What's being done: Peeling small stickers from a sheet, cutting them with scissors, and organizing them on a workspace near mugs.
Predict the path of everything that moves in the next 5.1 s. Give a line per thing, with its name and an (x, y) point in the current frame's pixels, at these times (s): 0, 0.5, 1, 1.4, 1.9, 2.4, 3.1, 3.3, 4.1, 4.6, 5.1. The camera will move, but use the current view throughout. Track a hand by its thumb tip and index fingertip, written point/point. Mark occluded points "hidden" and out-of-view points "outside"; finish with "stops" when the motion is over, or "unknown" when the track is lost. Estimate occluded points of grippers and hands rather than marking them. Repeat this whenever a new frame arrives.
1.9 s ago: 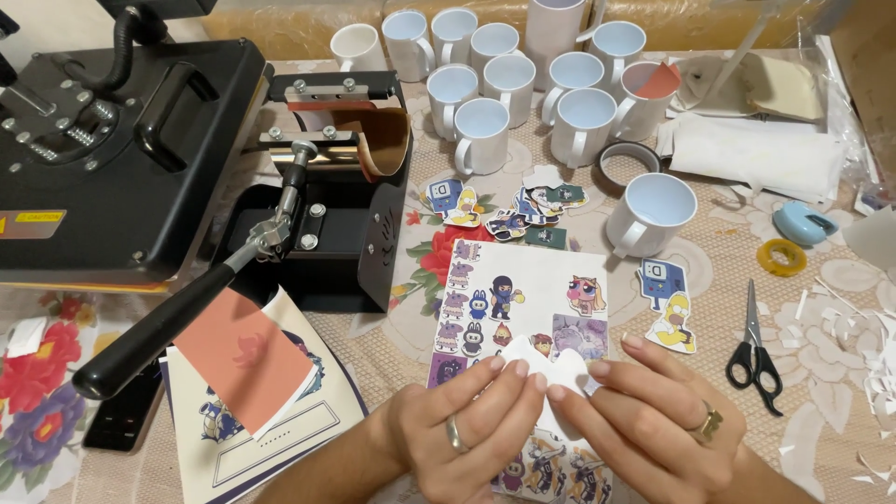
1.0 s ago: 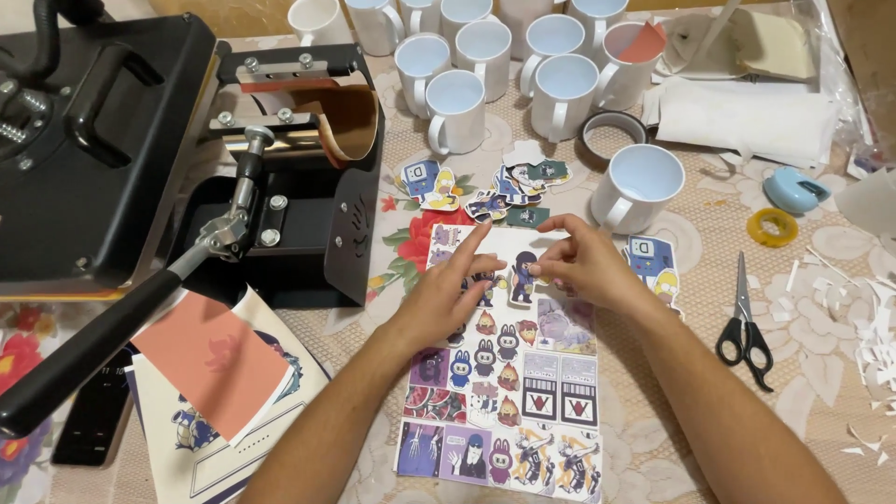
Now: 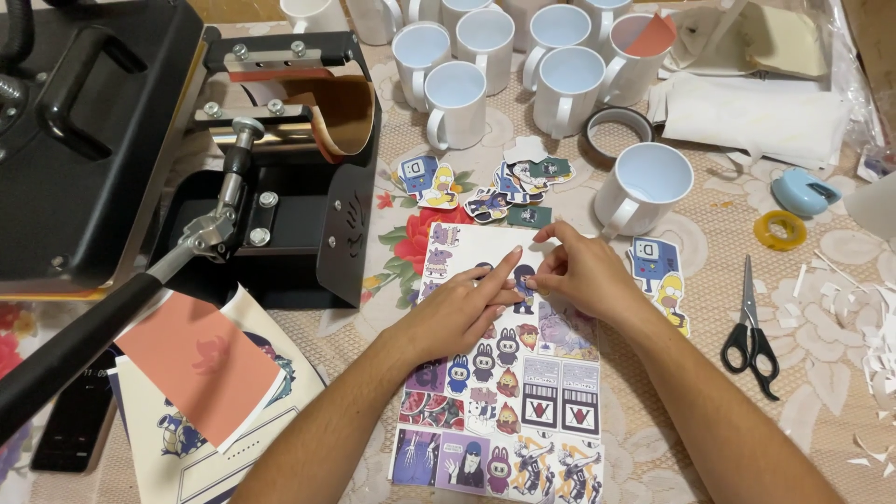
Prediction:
small piece of white tape: hidden hidden hidden hidden hidden (465, 229) (502, 291) (578, 461) (535, 431) (579, 365) (542, 429)
left hand: (496, 307)/(517, 251) (495, 296)/(487, 223) (514, 312)/(508, 232) (515, 312)/(509, 233) (515, 313)/(511, 234) (468, 238)/(466, 228) (504, 296)/(505, 295) (565, 450)/(561, 440) (528, 443)/(521, 429) (479, 383)/(484, 378) (518, 448)/(527, 454)
right hand: (541, 286)/(536, 247) (541, 288)/(536, 245) (539, 286)/(537, 246) (540, 289)/(541, 242) (522, 289)/(542, 241) (526, 287)/(542, 248) (692, 369)/(696, 347) (597, 467)/(601, 455) (535, 447)/(544, 437) (582, 370)/(579, 374) (562, 412)/(555, 417)

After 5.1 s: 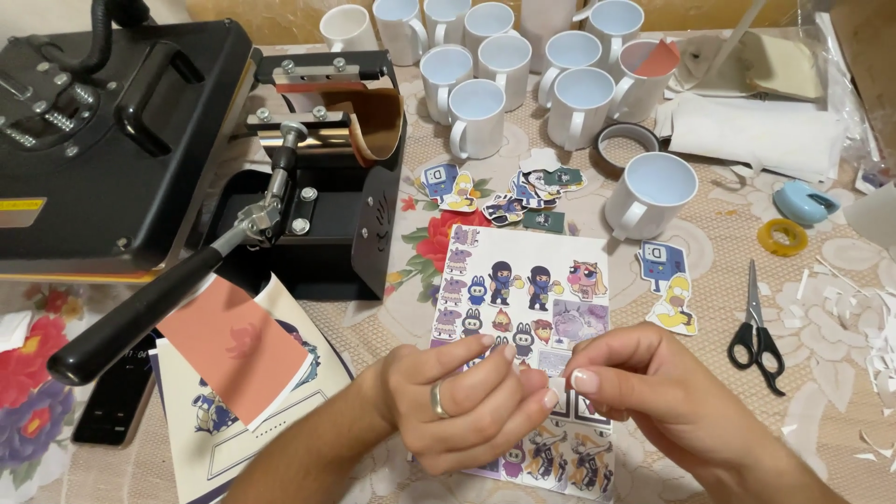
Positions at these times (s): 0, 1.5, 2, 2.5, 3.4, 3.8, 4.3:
small piece of white tape: (559, 386) (555, 384) (547, 376) (542, 369) (558, 380) hidden hidden
left hand: (540, 387)/(548, 390) (548, 391)/(512, 325) (543, 381)/(509, 314) (541, 374)/(505, 312) (520, 353)/(503, 329) (475, 240)/(473, 236) (540, 211)/(528, 209)
right hand: (575, 380)/(569, 388) (568, 390)/(574, 385) (556, 386)/(552, 371) (553, 378)/(551, 369) (571, 388)/(571, 375) (579, 308)/(579, 298) (583, 319)/(587, 294)

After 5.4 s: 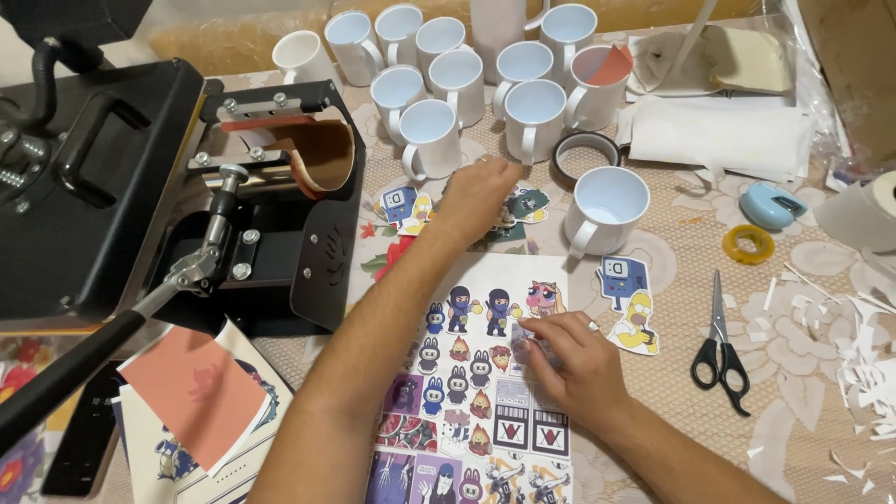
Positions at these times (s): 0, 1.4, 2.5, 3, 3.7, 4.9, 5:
blue bunny sticker: hidden hidden (490, 215) (473, 328) (503, 321) (497, 429) (499, 431)
left hand: (489, 192)/(504, 179) (522, 198)/(517, 187) (478, 211)/(480, 212) (471, 319)/(470, 314) (487, 318)/(492, 315) (477, 448)/(488, 425) (477, 455)/(490, 429)
right hand: (529, 342)/(524, 322) (523, 341)/(517, 323) (528, 337)/(523, 317) (528, 338)/(523, 317) (518, 356)/(524, 325) (516, 425)/(509, 415) (517, 427)/(509, 417)

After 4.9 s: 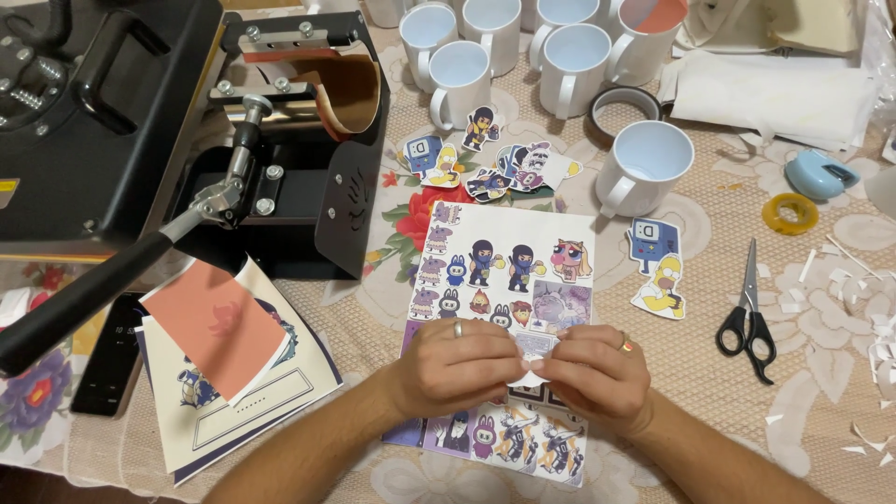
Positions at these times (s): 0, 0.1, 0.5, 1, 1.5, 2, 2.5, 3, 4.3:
blue bunny sticker: (528, 372) (530, 374) (519, 389) (499, 320) (506, 269) (501, 284) (502, 285) (502, 278) (504, 278)
left hand: (511, 386)/(521, 367) (511, 392)/(523, 370) (509, 410)/(512, 385) (484, 312)/(489, 315) (508, 258)/(519, 252) (502, 274)/(504, 266) (508, 277)/(503, 270) (495, 239)/(489, 243) (480, 308)/(506, 292)
right hand: (546, 371)/(538, 361) (547, 372)/(538, 363) (536, 396)/(527, 380) (536, 370)/(537, 323) (542, 311)/(535, 300) (523, 336)/(514, 328) (515, 350)/(503, 312) (523, 347)/(507, 315) (560, 320)/(541, 286)

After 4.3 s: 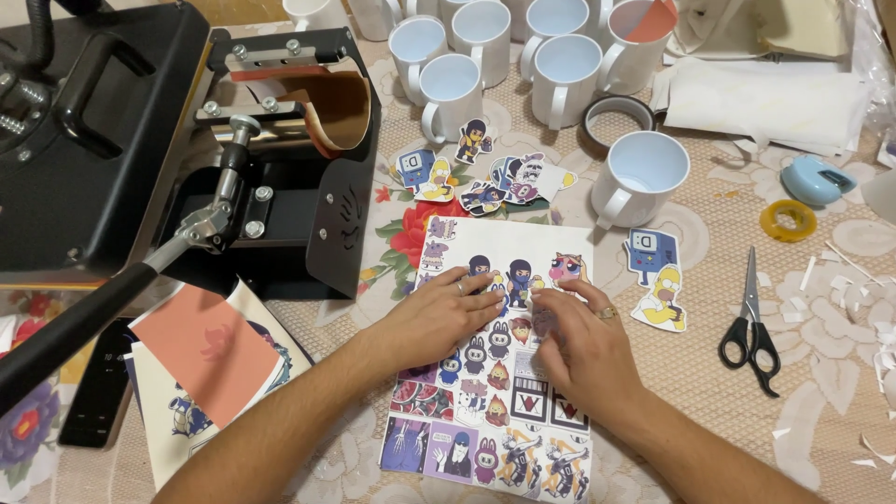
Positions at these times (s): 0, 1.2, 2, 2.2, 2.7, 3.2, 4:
black-handled scissors: (750, 323) (750, 323) (747, 317) (743, 313) (754, 305) (625, 371) (745, 325)
sticker sheet: (493, 358) (493, 358) (493, 358) (493, 358) (493, 358) (498, 358) (469, 362)
left hand: (475, 325)/(501, 308) (466, 314)/(496, 267) (509, 369)/(526, 310) (507, 364)/(524, 302) (385, 309)/(387, 285) (409, 322)/(415, 305) (484, 423)/(483, 345)
right hand: (556, 337)/(536, 304) (596, 286)/(589, 261) (739, 344)/(746, 317) (741, 347)/(751, 348) (734, 343)/(778, 286) (617, 393)/(611, 361) (738, 357)/(749, 324)

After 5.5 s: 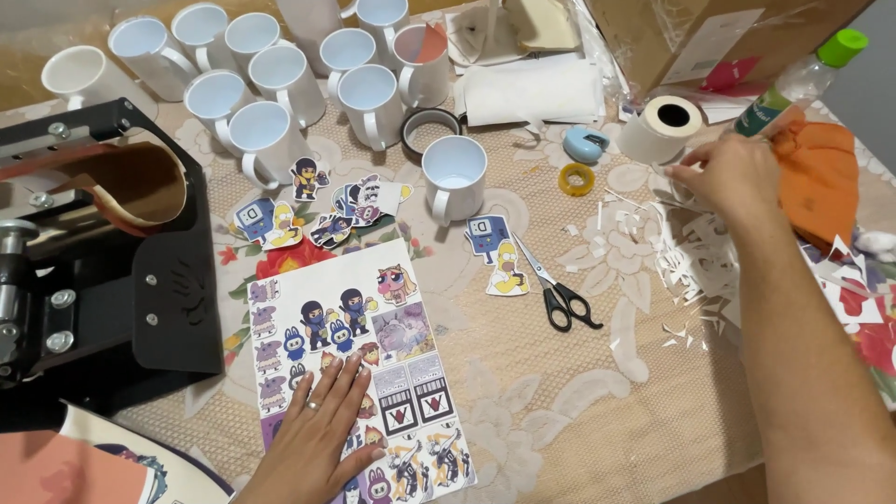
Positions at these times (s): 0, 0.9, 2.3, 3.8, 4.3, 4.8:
black-handled scissors: (554, 287) (554, 287) (546, 291) (505, 368) stops
white paper strip: hidden (528, 282) (381, 348) hidden (655, 279) (483, 360)
left hand: (386, 446)/(370, 369) (370, 374)/(381, 350) (386, 389)/(388, 322) (413, 348)/(415, 277) (678, 300)/(683, 274) (454, 375)/(467, 359)
right hand: (662, 170)/(676, 170) (543, 276)/(537, 273) (570, 312)/(566, 301) (666, 237)/(650, 222) (708, 271)/(691, 246) (500, 349)/(473, 280)

